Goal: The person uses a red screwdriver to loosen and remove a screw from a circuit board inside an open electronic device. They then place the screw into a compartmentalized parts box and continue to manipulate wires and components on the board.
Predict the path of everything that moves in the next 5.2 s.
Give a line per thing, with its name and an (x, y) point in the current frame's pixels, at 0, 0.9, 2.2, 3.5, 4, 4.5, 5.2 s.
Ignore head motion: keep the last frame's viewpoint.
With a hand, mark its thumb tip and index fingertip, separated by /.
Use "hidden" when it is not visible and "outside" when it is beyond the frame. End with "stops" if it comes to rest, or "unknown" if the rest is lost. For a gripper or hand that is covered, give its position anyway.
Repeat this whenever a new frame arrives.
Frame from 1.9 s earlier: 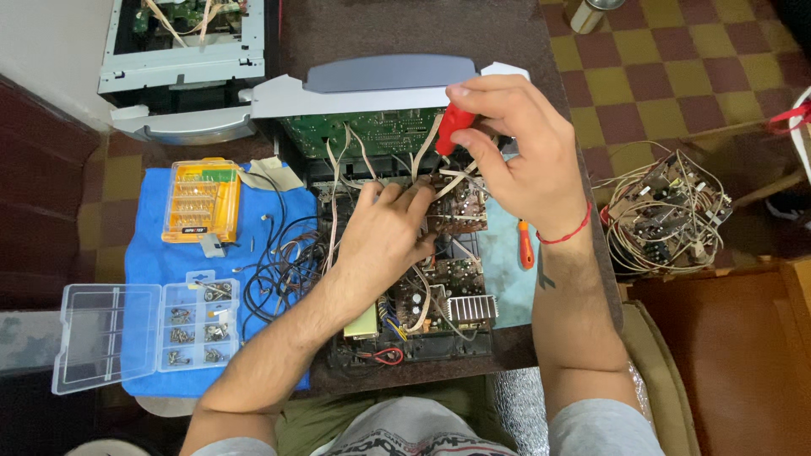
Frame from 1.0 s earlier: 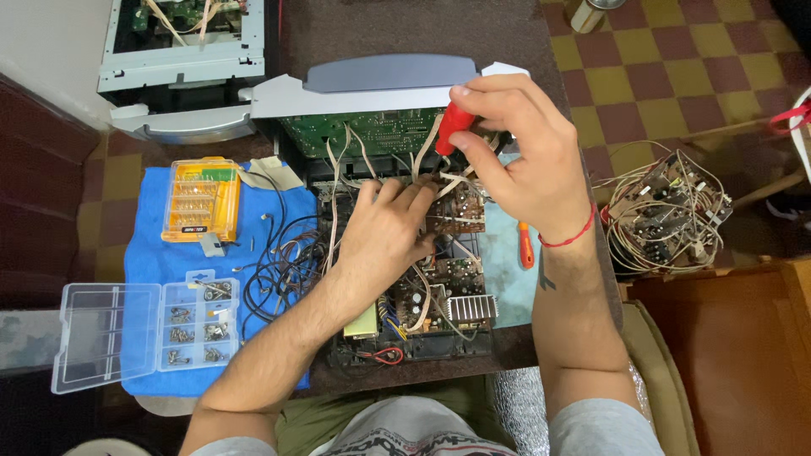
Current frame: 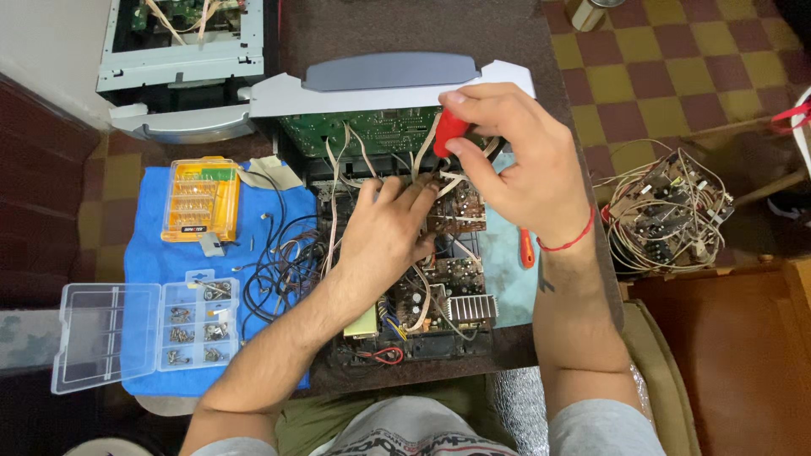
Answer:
red-handled screwdriver: (447, 136) (452, 132) (463, 157) (447, 147) (449, 144) stops
right hand: (460, 134)/(452, 107) (462, 124)/(461, 103) (445, 155)/(466, 125) (451, 146)/(446, 120) (450, 145)/(448, 112) (456, 142)/(461, 114) (442, 141)/(458, 122)

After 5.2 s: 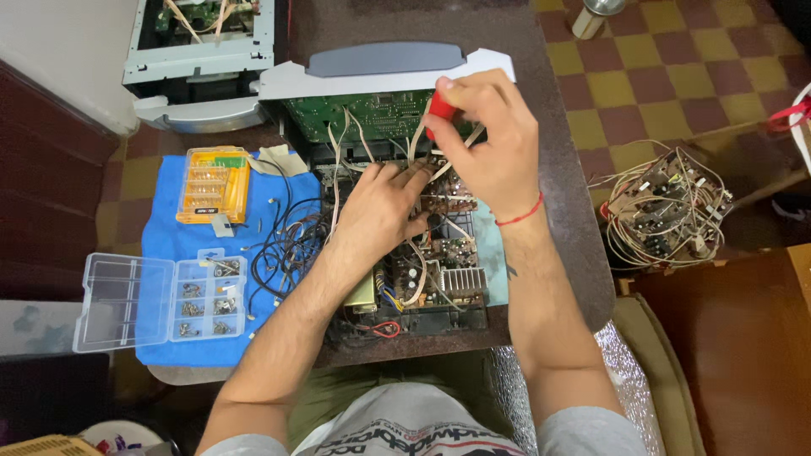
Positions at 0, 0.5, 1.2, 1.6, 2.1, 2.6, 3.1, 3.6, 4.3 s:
red-handled screwdriver: (440, 111) (436, 112) (464, 118) (461, 120) (466, 123) (459, 125) (460, 126) (456, 126) (470, 126)
right hand: (430, 111)/(442, 90) (418, 110)/(442, 100) (467, 121)/(486, 85) (463, 125)/(482, 95) (463, 125)/(491, 91) (453, 130)/(476, 97) (455, 130)/(481, 97) (453, 130)/(477, 99) (470, 132)/(505, 95)

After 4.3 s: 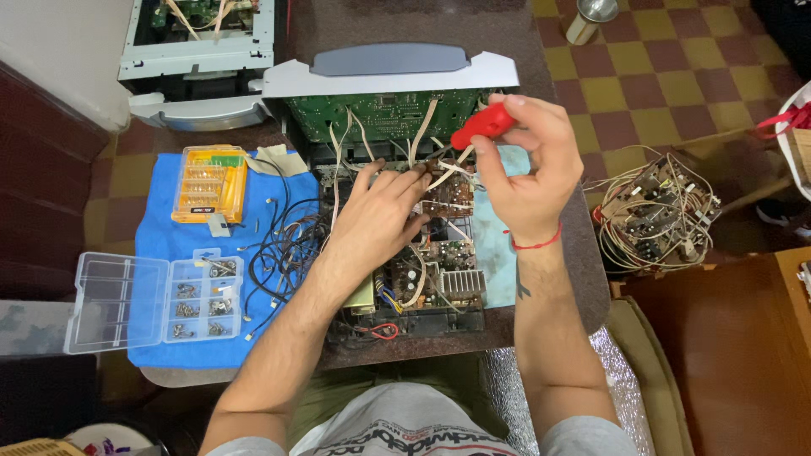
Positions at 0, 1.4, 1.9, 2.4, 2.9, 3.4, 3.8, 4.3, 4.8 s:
red-handled screwdriver: (476, 128) (445, 191) (437, 196) (333, 277) (234, 323) (222, 316) (234, 309) (240, 308) (242, 306)
small metal screw: hidden (365, 217) (343, 230) (254, 275) (183, 308) (182, 315) (176, 311) hidden hidden
left hand: (426, 219)/(429, 179) (360, 222)/(359, 216) (342, 232)/(341, 221) (253, 275)/(247, 265) (185, 314)/(171, 302) (186, 323)/(168, 305) (183, 315)/(164, 297) (174, 298)/(151, 279) (180, 294)/(154, 271)
right hand: (476, 134)/(512, 98) (469, 193)/(520, 152) (462, 197)/(511, 153) (342, 297)/(376, 271) (239, 338)/(264, 320) (225, 327)/(224, 325) (234, 323)/(243, 317) (239, 322)/(250, 315) (240, 321)/(252, 313)

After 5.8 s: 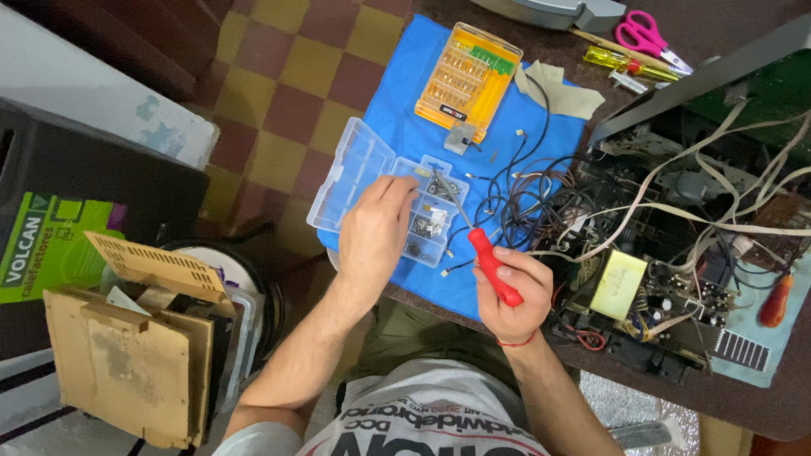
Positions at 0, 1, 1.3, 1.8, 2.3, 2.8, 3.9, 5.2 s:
red-handled screwdriver: (488, 256) (487, 254) (485, 190) (479, 171) (473, 173) (470, 172) (515, 176) (506, 177)
left hand: (413, 190)/(416, 184) (424, 227)/(426, 216) (421, 228)/(427, 217) (430, 234)/(427, 213) (429, 229)/(428, 210) (428, 230)/(427, 213) (402, 190)/(393, 159) (395, 179)/(403, 156)
right hand: (479, 267)/(501, 269) (474, 267)/(500, 263) (475, 198)/(512, 178) (477, 175)/(521, 142) (468, 183)/(510, 151) (464, 182)/(502, 153) (537, 178)/(572, 155) (518, 179)/(558, 156)

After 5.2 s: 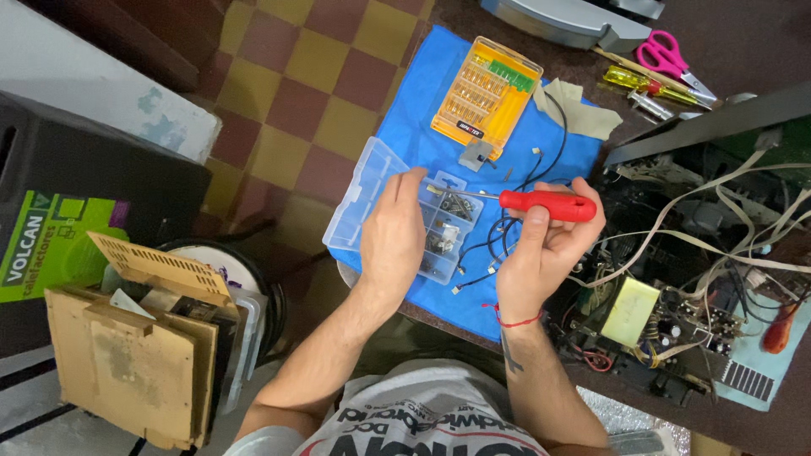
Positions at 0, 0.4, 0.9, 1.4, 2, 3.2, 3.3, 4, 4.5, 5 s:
red-handled screwdriver: (528, 203) (527, 203) (529, 206) (501, 218) (489, 219) (501, 218) (509, 218) (523, 228) (532, 231) (533, 230)
left hand: (411, 195)/(420, 173) (424, 193)/(434, 182) (407, 214)/(423, 185) (424, 258)/(436, 249) (428, 256)/(438, 249) (425, 257)/(436, 249) (425, 258)/(436, 249) (417, 207)/(413, 173) (413, 201)/(420, 186) (419, 205)/(433, 197)
right hand: (542, 207)/(583, 184) (540, 208)/(578, 184) (541, 212)/(583, 187) (501, 225)/(542, 192) (488, 226)/(527, 193) (507, 229)/(552, 201) (517, 230)/(563, 202) (538, 238)/(588, 210) (548, 242)/(600, 219) (548, 238)/(597, 216)

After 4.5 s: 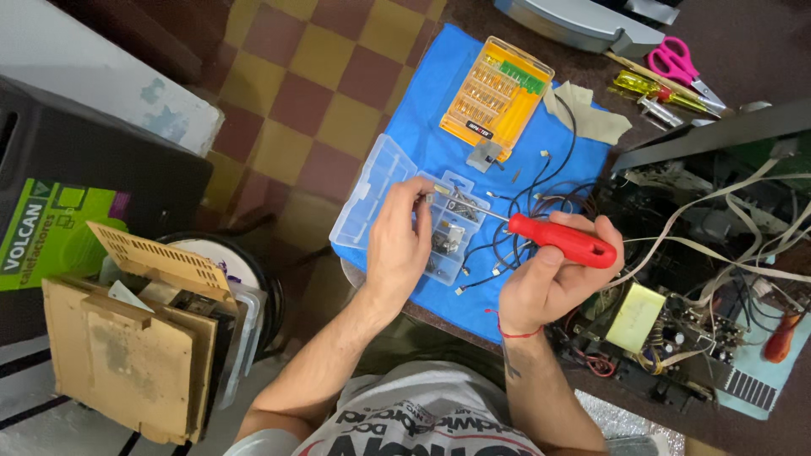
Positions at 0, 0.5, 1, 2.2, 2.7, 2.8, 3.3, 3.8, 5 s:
left hand: (422, 199)/(430, 184) (428, 203)/(443, 195) (437, 214)/(443, 200) (431, 210)/(447, 207) (435, 209)/(446, 206) (436, 212)/(444, 207) (432, 212)/(443, 211) (423, 205)/(435, 206) (441, 215)/(446, 214)
right hand: (559, 244)/(612, 222) (559, 240)/(609, 219) (555, 241)/(602, 219) (552, 243)/(599, 221) (550, 242)/(597, 220) (547, 242)/(595, 219) (545, 243)/(591, 218) (547, 240)/(589, 218) (532, 244)/(572, 230)

